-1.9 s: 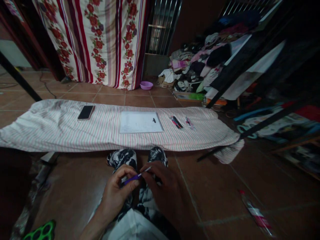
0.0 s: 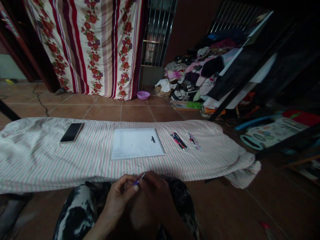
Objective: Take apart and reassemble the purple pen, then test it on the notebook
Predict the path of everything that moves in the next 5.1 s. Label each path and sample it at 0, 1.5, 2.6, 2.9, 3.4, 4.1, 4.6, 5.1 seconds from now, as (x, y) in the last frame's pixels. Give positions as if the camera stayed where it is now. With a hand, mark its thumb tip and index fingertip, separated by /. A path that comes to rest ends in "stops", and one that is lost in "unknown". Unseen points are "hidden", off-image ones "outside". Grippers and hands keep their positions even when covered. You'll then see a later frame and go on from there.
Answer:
purple pen: (137, 183) (137, 141) (141, 142) (141, 142) (141, 142) (142, 142) (141, 141) (138, 139)
left hand: (139, 185)/(137, 184) (138, 140)/(140, 142) (143, 143)/(142, 142) (143, 143)/(141, 143) (144, 144)/(142, 143) (144, 143)/(143, 143) (143, 142)/(142, 142) (141, 140)/(139, 140)
right hand: (142, 180)/(138, 184) (139, 137)/(137, 137) (144, 137)/(144, 139) (145, 137)/(144, 138) (144, 139)/(142, 139) (144, 139)/(142, 140) (145, 139)/(144, 136) (156, 141)/(156, 139)

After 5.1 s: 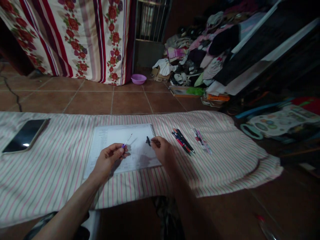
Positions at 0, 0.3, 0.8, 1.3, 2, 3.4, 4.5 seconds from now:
purple pen: (123, 147) (124, 147) (124, 148) (124, 148) (124, 147) (126, 148) (130, 152)
black pen grip section: (149, 141) (148, 140) (149, 139) (153, 132) (143, 135) (135, 144) (146, 136)
left hand: (127, 149)/(126, 148) (127, 150)/(126, 148) (127, 150)/(127, 149) (128, 150)/(126, 150) (127, 149)/(126, 148) (129, 150)/(130, 149) (134, 154)/(134, 156)
right hand: (152, 143)/(152, 141) (149, 146)/(150, 143) (154, 144)/(152, 138) (155, 137)/(153, 133) (147, 138)/(145, 133) (137, 144)/(136, 134) (149, 134)/(149, 129)

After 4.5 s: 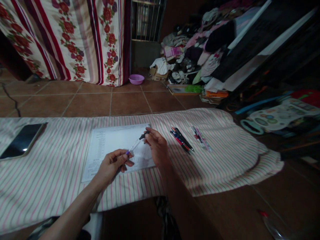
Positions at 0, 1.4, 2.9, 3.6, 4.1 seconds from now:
black pen grip section: (143, 136) (140, 138) (139, 140) (138, 140) (135, 143)
right hand: (146, 134)/(146, 129) (142, 137)/(143, 130) (142, 138)/(141, 132) (140, 139)/(140, 132) (138, 140)/(137, 134)

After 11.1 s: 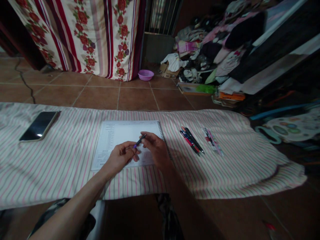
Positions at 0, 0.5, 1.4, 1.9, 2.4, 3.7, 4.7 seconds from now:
right hand: (142, 140)/(141, 134) (142, 140)/(142, 135) (141, 141)/(140, 138) (140, 142)/(142, 142) (142, 140)/(141, 134) (140, 141)/(140, 139) (137, 144)/(136, 140)

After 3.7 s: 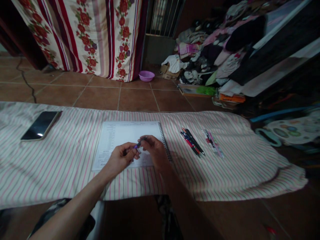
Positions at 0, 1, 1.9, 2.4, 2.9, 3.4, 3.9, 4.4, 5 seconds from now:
purple pen: (135, 147) (135, 146) (141, 143) stops
black pen grip section: (140, 143) (141, 140) (151, 135) stops
right hand: (141, 142)/(141, 140) (138, 145)/(136, 141) (147, 137)/(146, 138) (147, 138)/(145, 139) (150, 136)/(148, 131) (148, 137)/(147, 136) (148, 137)/(146, 137) (150, 136)/(147, 132) (150, 136)/(147, 133)

